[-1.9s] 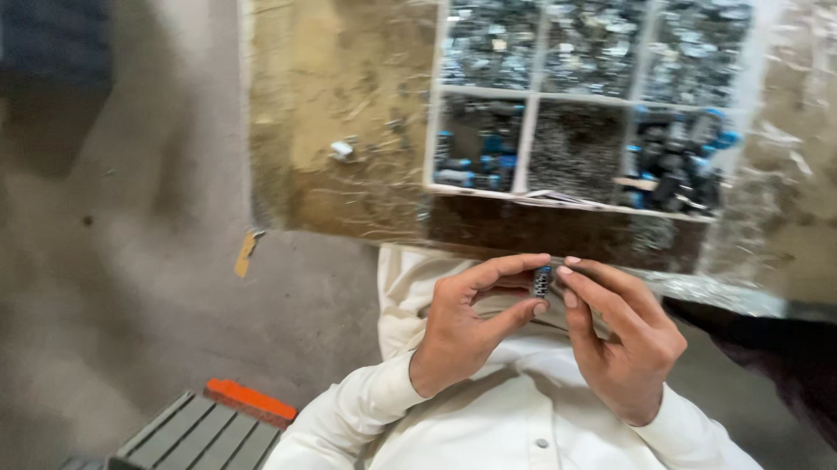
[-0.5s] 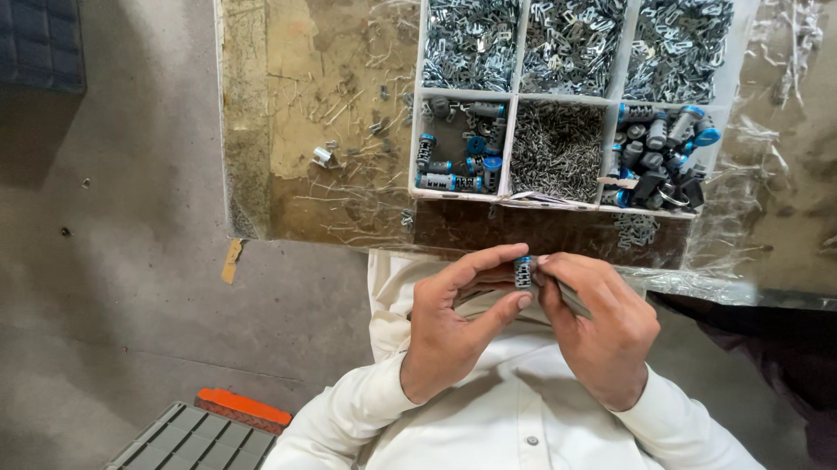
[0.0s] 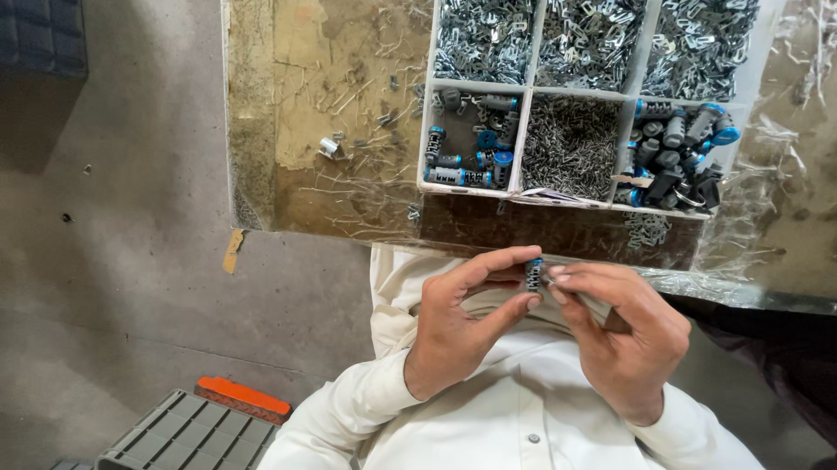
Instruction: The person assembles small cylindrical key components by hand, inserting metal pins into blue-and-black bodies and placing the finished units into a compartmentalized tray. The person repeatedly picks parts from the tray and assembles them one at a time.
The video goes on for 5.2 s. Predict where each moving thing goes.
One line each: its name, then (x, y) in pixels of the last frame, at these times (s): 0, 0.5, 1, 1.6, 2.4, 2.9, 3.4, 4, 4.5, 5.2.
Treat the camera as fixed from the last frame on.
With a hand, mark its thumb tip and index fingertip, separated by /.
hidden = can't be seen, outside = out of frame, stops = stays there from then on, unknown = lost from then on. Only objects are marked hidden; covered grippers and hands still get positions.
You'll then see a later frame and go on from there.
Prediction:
grey lock cylinder with blue cap: (534, 274) (502, 260) (497, 259) (510, 269) (412, 252) (453, 258) (506, 266) (487, 259) (516, 271) (527, 274)
left hand: (536, 301)/(532, 247) (506, 285)/(502, 235) (500, 285)/(495, 237) (511, 296)/(507, 244) (420, 274)/(406, 233) (459, 283)/(449, 237) (510, 292)/(503, 241) (490, 285)/(485, 237) (519, 300)/(514, 247) (528, 303)/(524, 245)
right hand: (554, 283)/(565, 270) (542, 262)/(534, 232) (534, 268)/(534, 249) (530, 279)/(530, 263) (449, 246)/(421, 208) (480, 270)/(477, 251) (532, 280)/(540, 264) (514, 251)/(514, 220) (533, 272)/(544, 257) (545, 291)/(544, 269)

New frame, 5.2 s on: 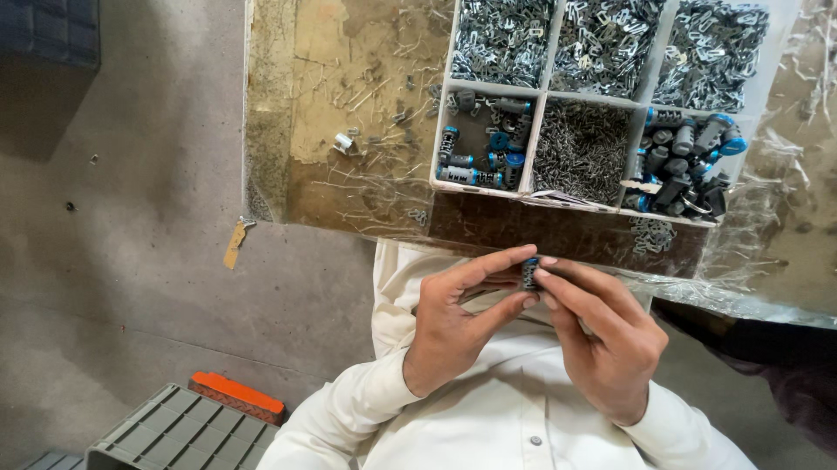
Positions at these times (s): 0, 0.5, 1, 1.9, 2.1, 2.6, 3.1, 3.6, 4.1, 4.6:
grey lock cylinder with blue cap: (530, 273) (545, 287) (532, 294) (531, 298) (522, 295) (497, 345) hidden hidden hidden hidden
key with black head: hidden hidden (749, 248) (568, 294) (556, 291) (526, 328) hidden hidden hidden hidden
left hand: (530, 302)/(528, 245) (529, 306)/(536, 271) (526, 311)/(530, 279) (453, 277)/(387, 216) (479, 276)/(407, 209) (459, 270)/(399, 200) (464, 255)/(413, 191) (452, 252)/(404, 193) (457, 252)/(408, 194) (458, 254)/(408, 199)
right hand: (547, 291)/(547, 268) (546, 296)/(558, 268) (744, 260)/(763, 247) (561, 299)/(559, 271) (552, 299)/(550, 271) (520, 342)/(508, 311) (545, 169)/(541, 121) (508, 84)/(470, 41) (496, 39)/(475, 20) (492, 23)/outside

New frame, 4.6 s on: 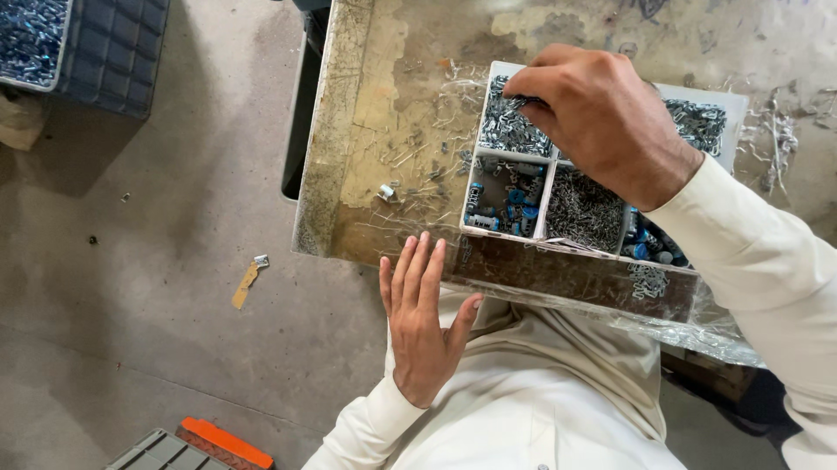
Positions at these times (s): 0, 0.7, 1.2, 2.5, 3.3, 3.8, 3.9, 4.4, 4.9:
bunch of small silver lock wafers: hidden hidden (436, 257) (446, 241) stops
left hand: (478, 295)/(437, 243) (493, 299)/(425, 242) (469, 284)/(409, 234) (474, 319)/(430, 270) (513, 320)/(485, 267) (516, 302)/(475, 244) (521, 302)/(480, 244) (547, 310)/(511, 246) (552, 317)/(517, 251)
right hand: (521, 109)/(513, 91) (461, 225)/(441, 211) (457, 287)/(431, 250) (496, 297)/(487, 267) (637, 224)/(636, 195) (604, 177)/(584, 129) (605, 175)/(580, 122) (602, 135)/(584, 118) (625, 149)/(615, 133)

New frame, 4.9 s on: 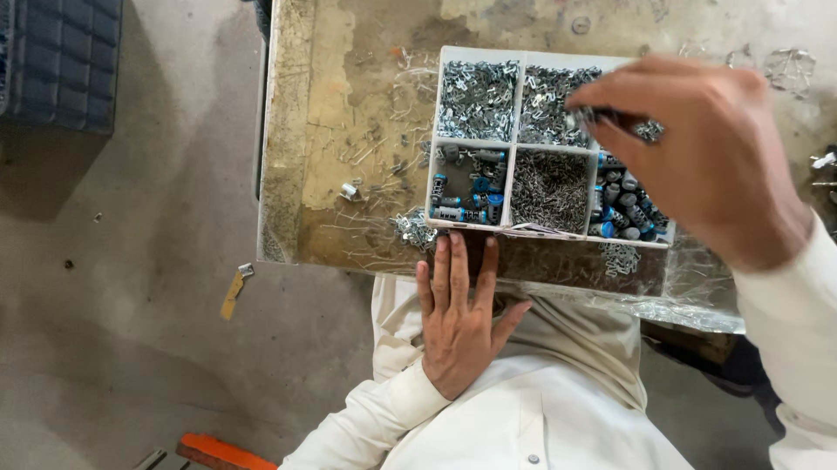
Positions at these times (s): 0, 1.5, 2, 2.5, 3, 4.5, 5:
bunch of small silver lock wafers: (586, 117) (528, 254) (519, 251) (521, 250) (530, 246) stops
left hand: (533, 296)/(493, 233) (533, 314)/(495, 257) (529, 319)/(507, 265) (530, 316)/(511, 262) (529, 316)/(506, 261) (502, 183)/(506, 149) (496, 178)/(498, 161)
right hand: (585, 120)/(574, 104) (540, 284)/(556, 251) (532, 279)/(544, 251) (543, 268)/(548, 250) (593, 198)/(599, 174) (561, 263)/(564, 246) (558, 266)/(562, 251)

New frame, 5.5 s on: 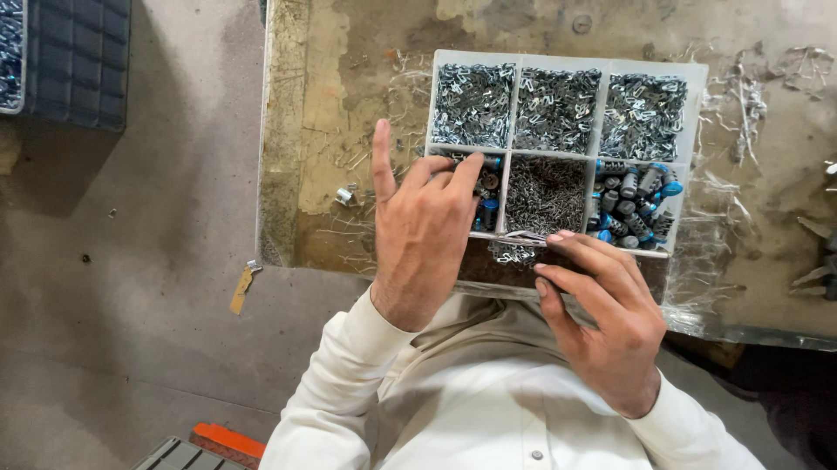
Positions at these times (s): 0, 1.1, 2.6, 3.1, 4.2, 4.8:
left hand: (470, 186)/(476, 150) (457, 185)/(469, 155) (554, 221)/(556, 174) stops
right hand: (543, 279)/(546, 264) (540, 283)/(544, 266) (568, 209)/(573, 194) (567, 198)/(576, 191) (570, 203)/(583, 193) (567, 204)/(571, 187)

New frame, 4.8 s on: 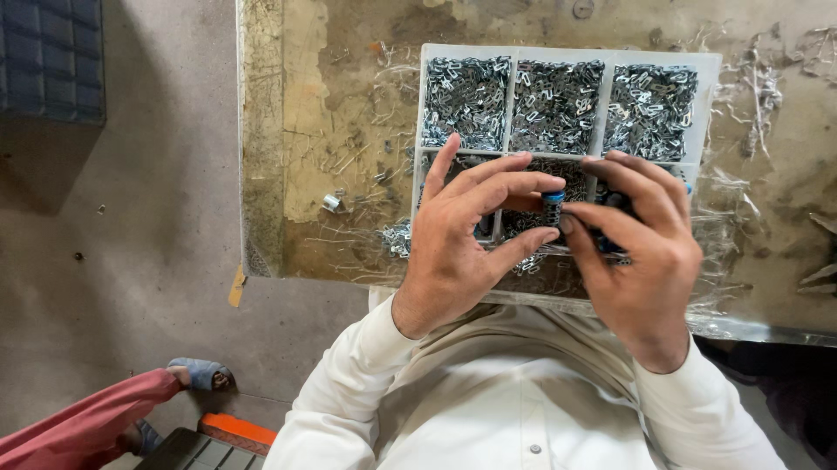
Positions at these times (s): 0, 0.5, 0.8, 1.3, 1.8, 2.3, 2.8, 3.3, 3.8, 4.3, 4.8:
left hand: (554, 238)/(554, 184) (550, 236)/(555, 182) (550, 236)/(558, 181) (551, 238)/(560, 184) (550, 235)/(564, 186) (549, 242)/(571, 199) (551, 237)/(560, 182) (550, 234)/(557, 176) (551, 242)/(563, 185) (551, 243)/(564, 191) (550, 231)/(547, 182)
right hand: (568, 217)/(572, 200) (578, 224)/(582, 207) (573, 229)/(575, 210) (569, 226)/(579, 206) (565, 232)/(574, 216) (563, 234)/(575, 219) (567, 221)/(574, 198) (560, 232)/(571, 207) (569, 224)/(577, 204) (561, 221)/(578, 206) (618, 247)/(622, 233)

